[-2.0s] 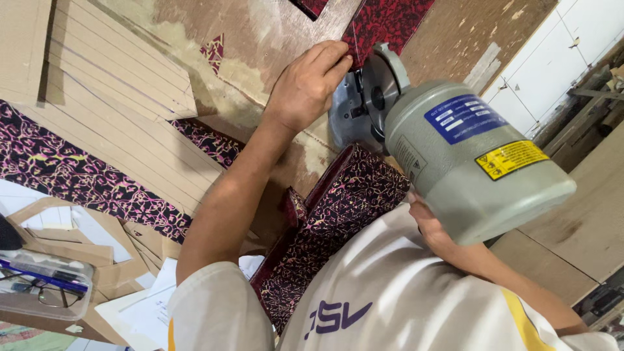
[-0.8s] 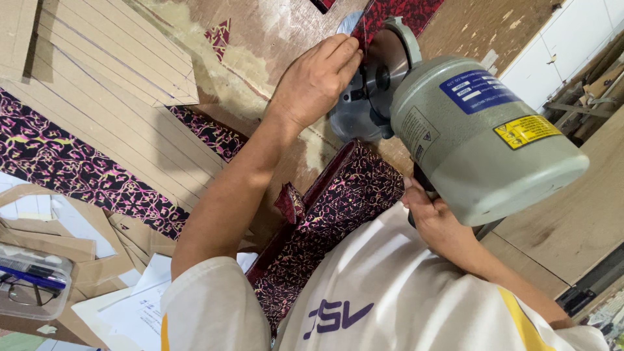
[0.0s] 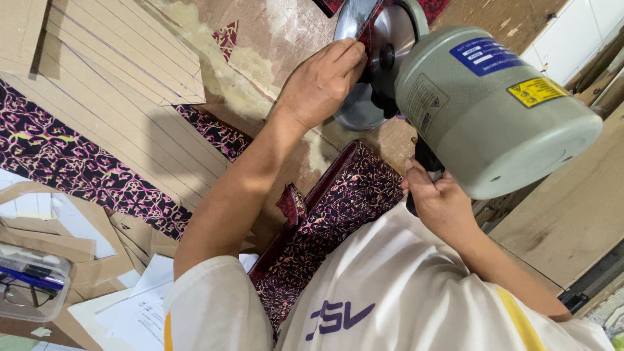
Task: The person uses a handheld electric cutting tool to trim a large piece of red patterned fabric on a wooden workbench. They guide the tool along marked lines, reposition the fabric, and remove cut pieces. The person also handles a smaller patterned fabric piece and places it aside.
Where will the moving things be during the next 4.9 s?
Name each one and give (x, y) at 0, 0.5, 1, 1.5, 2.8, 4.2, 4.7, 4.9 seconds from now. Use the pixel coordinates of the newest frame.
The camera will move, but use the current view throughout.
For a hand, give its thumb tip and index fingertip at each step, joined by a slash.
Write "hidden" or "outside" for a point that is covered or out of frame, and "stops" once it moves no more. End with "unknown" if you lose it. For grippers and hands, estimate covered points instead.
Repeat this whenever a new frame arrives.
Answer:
grey electric rotary fabric cutter: (473, 102) (475, 83) (483, 66) (476, 119) outside outside outside outside
small triangular red fabric scrap: (367, 39) (367, 34) (361, 58) (332, 95) (320, 50) hidden hidden hidden
left hand: (361, 66)/(359, 55) (357, 71)/(364, 57) (350, 85)/(353, 84) (317, 115)/(319, 108) (320, 63)/(301, 49) (402, 32)/(376, 6) outside outside
right hand: (410, 165)/(406, 170) (408, 150)/(407, 160) (420, 140)/(431, 119) (490, 154)/(490, 133) outside outside outside outside

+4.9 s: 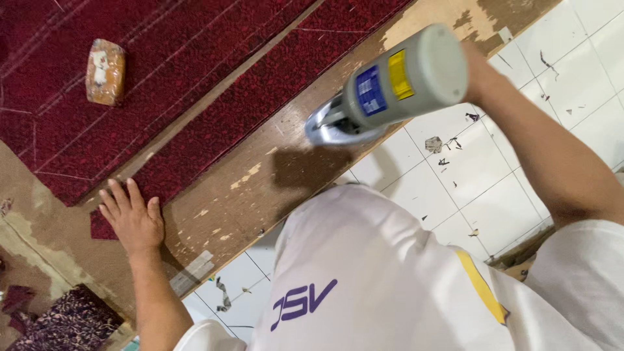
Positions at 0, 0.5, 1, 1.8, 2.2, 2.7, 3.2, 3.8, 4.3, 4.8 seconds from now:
grey electric rotary fabric cutter: (390, 88) (477, 17) outside outside outside outside outside outside outside outside
left hand: (155, 192)/(129, 177) (277, 110)/(269, 97) (343, 51)/(339, 38) (349, 43)/(346, 25) (344, 20)/outside (348, 21)/outside (348, 18)/outside (354, 21)/outside (364, 24)/(332, 3) (349, 25)/(312, 2)
right hand: (421, 89)/(416, 63) (501, 29)/outside (525, 16)/(520, 5) outside outside outside outside outside outside outside

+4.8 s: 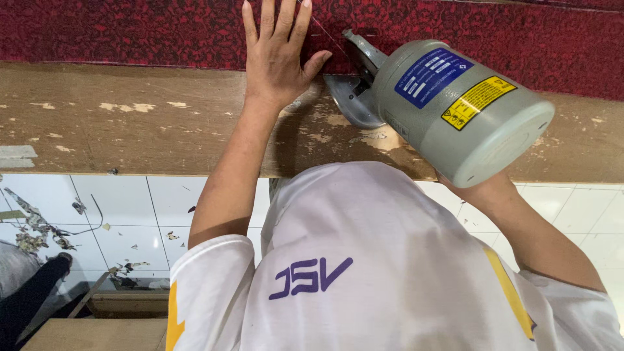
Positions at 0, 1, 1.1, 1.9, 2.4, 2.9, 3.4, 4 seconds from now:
grey electric rotary fabric cutter: (447, 105) (434, 66) (434, 62) outside outside outside outside (420, 97)
narrow red patterned fabric strip stack: (146, 33) (146, 33) (146, 33) (88, 5) (93, 15) (79, 26) (79, 45) (60, 101)
left hand: (326, 53)/(303, 1) (306, 33)/outside (298, 26)/outside (280, 5)/outside (282, 14)/outside (279, 25)/outside (286, 56)/(246, 3) (269, 138)/(251, 106)
right hand: (436, 150)/(425, 137) (414, 125)/(412, 122) (413, 123)/(410, 120) (383, 78)/(379, 75) (373, 74)/(366, 67) (365, 83)/(359, 74) (362, 95)/(358, 75) (403, 173)/(401, 160)

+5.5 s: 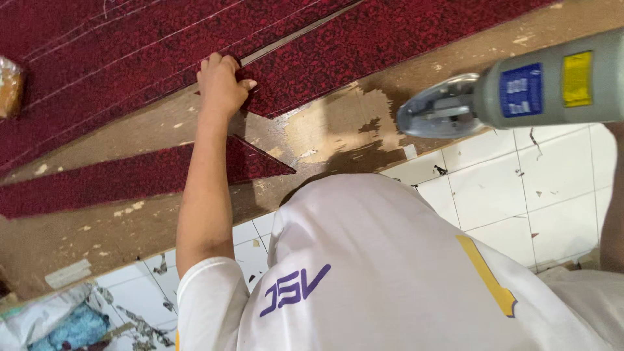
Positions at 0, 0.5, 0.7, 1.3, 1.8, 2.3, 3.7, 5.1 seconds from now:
grey electric rotary fabric cutter: (527, 93) (469, 107) (449, 113) (368, 133) stops
narrow red patterned fabric strip stack: (146, 175) (146, 175) (146, 175) (146, 175) (146, 175) (146, 175) (118, 196) (119, 225)
wide red patterned fabric strip stack with floral underside: (414, 39) (381, 40) (377, 45) (320, 75) (250, 116) (234, 143) (207, 122) (245, 113)
left hand: (253, 84)/(236, 69) (244, 84)/(229, 69) (241, 87)/(228, 74) (220, 104)/(222, 89) (106, 182)/(117, 159) (82, 259)/(93, 250) outside (151, 195)/(150, 179)

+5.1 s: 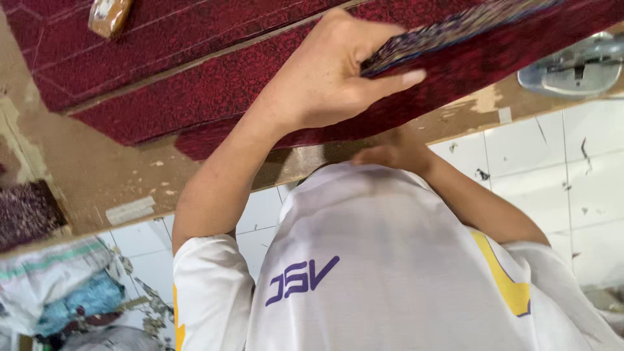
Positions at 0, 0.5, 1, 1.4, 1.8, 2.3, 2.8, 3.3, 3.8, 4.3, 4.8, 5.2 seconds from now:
narrow red patterned fabric strip stack: (400, 98) (324, 36) (296, 42) (305, 54) (303, 55) (302, 58) (308, 48) (308, 48) (300, 58) (300, 72) (293, 81) (295, 81)
wide red patterned fabric strip stack with floral underside: (244, 86) (244, 86) (244, 86) (244, 86) (244, 86) (244, 86) (244, 86) (244, 86) (244, 86) (244, 86) (333, 51) (323, 50)
right hand: (358, 160)/(360, 99) (328, 100)/(323, 90) (431, 26)/(425, 12) (423, 12)/(424, 1) (447, 1)/outside (460, 0)/outside outside outside outside outside (263, 112)/(258, 68) (258, 125)/(249, 75)

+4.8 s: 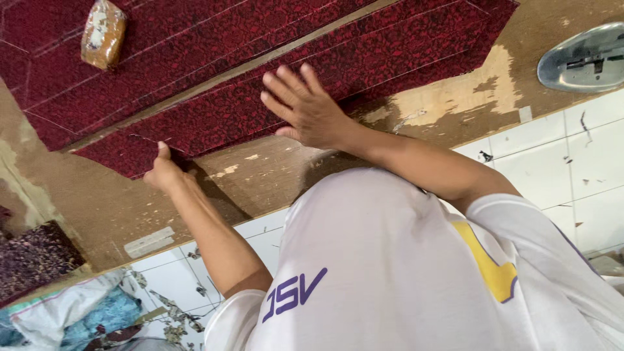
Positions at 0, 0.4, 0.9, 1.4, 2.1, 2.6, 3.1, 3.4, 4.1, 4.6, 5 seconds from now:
wide red patterned fabric strip stack with floral underside: (356, 90) (337, 91) (409, 54) (397, 52) (369, 10) (350, 50) (261, 107) (253, 104) outside outside outside
left hand: (161, 143)/(156, 148) (146, 134)/(142, 132) (387, 107)/(389, 72) (325, 81)/(299, 50) (301, 54)/(279, 50) (281, 89)/(268, 81) (197, 131)/(188, 135) (188, 125)/(180, 125) outside outside (43, 216)/(7, 218)
right hand: (276, 134)/(270, 93) (270, 145)/(257, 96) (437, 82)/(416, 24) (461, 39)/(470, 18) outside (400, 25)/outside (313, 85)/(330, 59) (310, 81)/(307, 61) (5, 197)/outside (68, 172)/(53, 151) (156, 182)/(154, 175)

